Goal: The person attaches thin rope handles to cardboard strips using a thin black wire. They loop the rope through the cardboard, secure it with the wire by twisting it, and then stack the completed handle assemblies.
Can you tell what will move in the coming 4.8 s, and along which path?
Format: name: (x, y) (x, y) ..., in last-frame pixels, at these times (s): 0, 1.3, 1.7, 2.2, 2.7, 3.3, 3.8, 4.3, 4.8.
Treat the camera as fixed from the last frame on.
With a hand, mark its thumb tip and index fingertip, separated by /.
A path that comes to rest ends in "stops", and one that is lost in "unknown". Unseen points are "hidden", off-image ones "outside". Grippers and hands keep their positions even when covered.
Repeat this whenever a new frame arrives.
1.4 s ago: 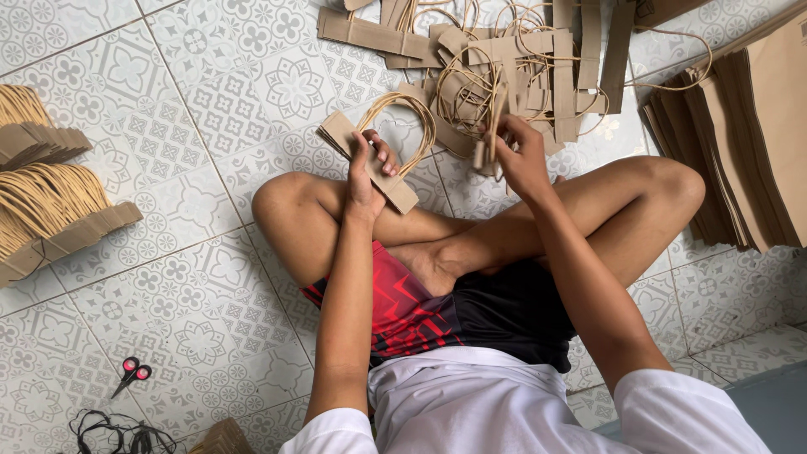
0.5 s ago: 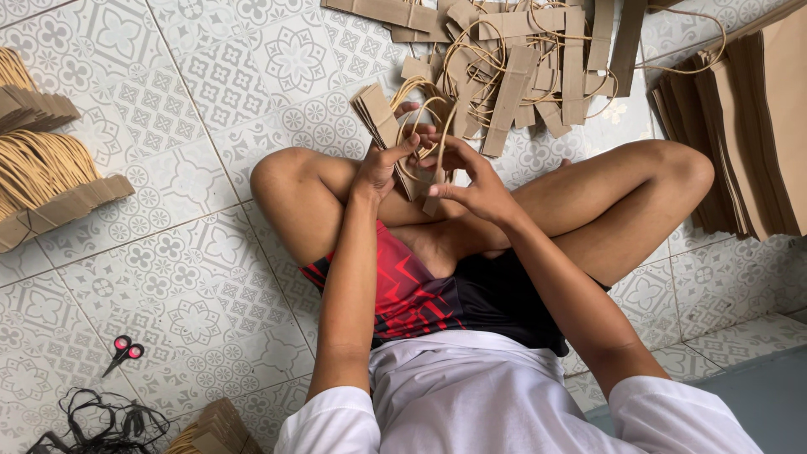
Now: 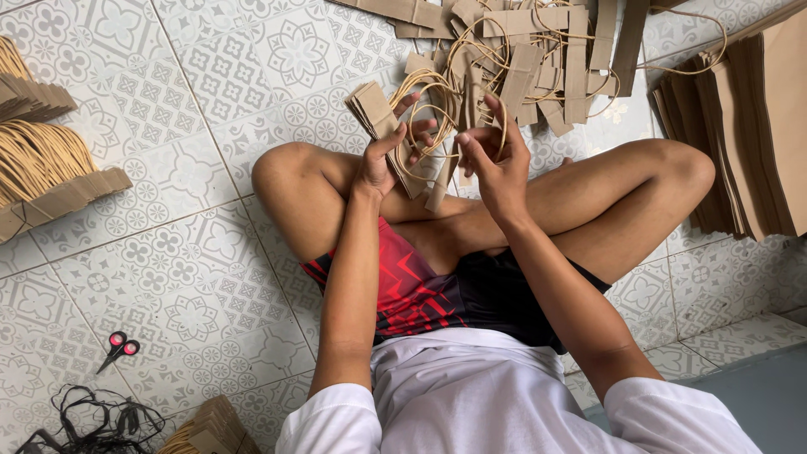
stack of rope handles on cardboard strips: (397, 130) (396, 126) (385, 126) (427, 199) (459, 304) (495, 368) (456, 392) (447, 384) (457, 380)
small bunch of rope handles on cardboard strips: (460, 145) (459, 134) (522, 129) (473, 225) hidden hidden hidden hidden hidden
left hand: (402, 122)/(413, 96) (394, 120)/(410, 102) (374, 112)/(385, 103) (401, 235)/(448, 177) (508, 373)/(492, 333) (493, 373)/(499, 363) (433, 425)/(492, 386) (412, 391)/(443, 377) (407, 402)/(465, 383)
right hand: (458, 140)/(488, 97) (453, 136)/(455, 117) (571, 118)/(555, 129) (595, 201)/(577, 216) (562, 348)/(578, 286) (464, 446)/(464, 403) (520, 356)/(524, 353) (546, 343)/(543, 380) (508, 384)/(518, 332)

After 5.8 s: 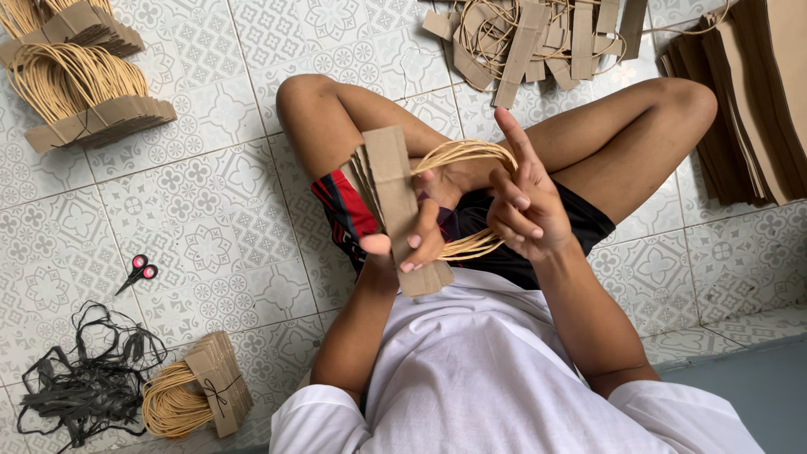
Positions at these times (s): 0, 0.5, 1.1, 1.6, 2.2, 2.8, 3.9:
stack of rope handles on cardboard strips: (422, 208) (434, 197) (405, 167) (405, 169) (468, 174) (417, 106) (401, 39)
rope handle on cardboard strip: (473, 64) (473, 64) (473, 64) (473, 64) (473, 64) (473, 64) (474, 17)
left hand: (367, 249)/(430, 171) (408, 261)/(433, 157) (388, 216)/(400, 165) (408, 204)/(408, 181) (486, 204)/(474, 181) (418, 90)/(430, 82) (397, 13)/(414, 14)
right hand: (518, 173)/(504, 110) (556, 179)/(479, 155) (454, 231)/(462, 197) (459, 224)/(468, 188) (429, 221)/(432, 174) (490, 54)/(495, 26) (465, 23)/(477, 5)

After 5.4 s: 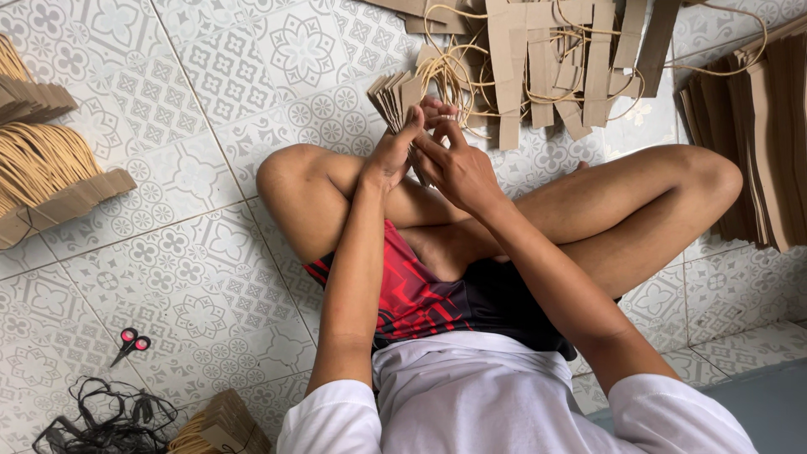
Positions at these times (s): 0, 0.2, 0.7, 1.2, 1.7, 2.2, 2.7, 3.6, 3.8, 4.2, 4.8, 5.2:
stack of rope handles on cardboard strips: (410, 113) (405, 109) (389, 106) (375, 116) (369, 119) (386, 140) (433, 218) (461, 331) (463, 336) (447, 328) (460, 354) (461, 366)
rope handle on cardboard strip: (507, 86) (507, 86) (507, 86) (490, 65) (501, 76) (518, 89) (471, 202) (456, 248) (460, 253) (524, 307) (473, 284) hidden
left hand: (415, 104)/(436, 101) (395, 96)/(418, 98) (371, 93)/(389, 105) (351, 95)/(369, 116) (337, 102)/(361, 120) (370, 122)/(390, 124) (427, 234)/(449, 210) (486, 375)/(479, 303) (479, 375)/(481, 294) (474, 372)/(469, 311) (472, 401)/(481, 318) (458, 428)/(480, 345)
right hand: (417, 152)/(410, 136) (411, 153)/(407, 123) (414, 170)/(410, 145) (455, 106)/(458, 95) (456, 111)/(460, 108) (590, 127)/(587, 119) (564, 241)/(560, 215) (485, 379)/(503, 358) (488, 384)/(502, 371) (538, 445)/(553, 406) (475, 393)/(486, 388) (471, 403)/(481, 400)

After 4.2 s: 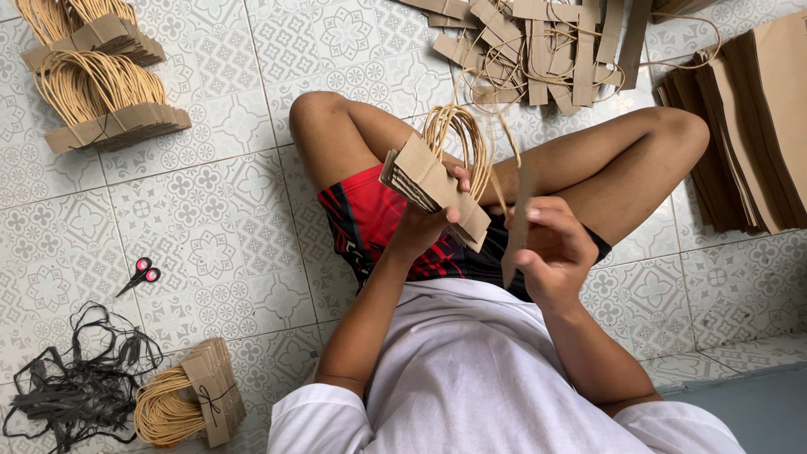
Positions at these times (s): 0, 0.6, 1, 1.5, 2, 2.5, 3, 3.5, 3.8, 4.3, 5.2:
stack of rope handles on cardboard strips: (439, 180) (447, 183) (447, 184) (439, 218) (432, 222) (432, 212) (459, 229) (489, 238) (486, 221) (483, 194) (475, 195)
rope handle on cardboard strip: (514, 221) (469, 204) hidden hidden hidden hidden hidden hidden hidden hidden hidden
left hand: (460, 218)/(460, 175) (454, 225)/(470, 175) (439, 233)/(466, 186) (408, 238)/(465, 195) (395, 253)/(441, 152) (404, 246)/(428, 124) (414, 255)/(461, 169) (385, 192)/(469, 203) (453, 209)/(485, 174) (468, 118)/(462, 180) (462, 165)/(426, 200)
right hand: (511, 251)/(527, 215) (458, 228)/(467, 198) (454, 234)/(461, 206) (483, 185)/(521, 123) (530, 169)/(495, 124) (575, 173)/(520, 125) (530, 146)/(503, 112) (534, 149)/(504, 122) (499, 169)/(469, 140) (515, 148)/(502, 95) (507, 172)/(529, 203)

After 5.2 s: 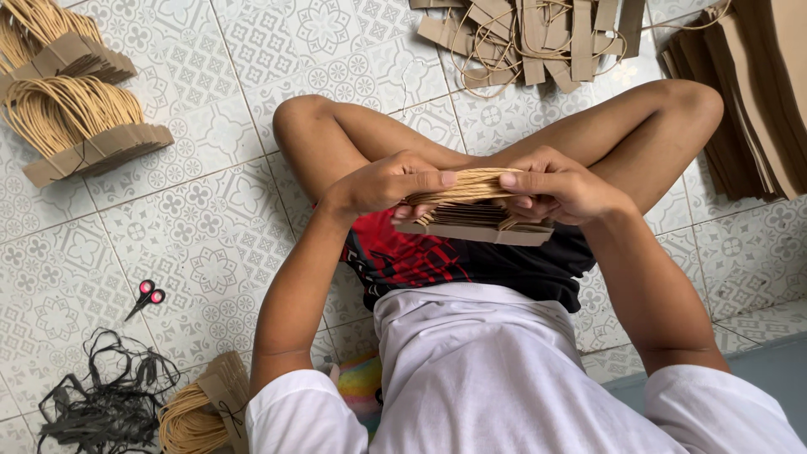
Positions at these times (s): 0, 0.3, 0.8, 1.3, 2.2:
stack of rope handles on cardboard strips: (473, 206) (474, 202) (467, 206) (469, 233) (479, 205)
left hand: (457, 177)/(422, 216) (452, 194)/(418, 224) (452, 205)/(413, 233) (465, 221)/(438, 236) (460, 218)/(424, 220)
right hand: (506, 178)/(532, 208) (491, 187)/(529, 224) (489, 206)/(526, 235) (488, 227)/(524, 257) (504, 225)/(549, 230)

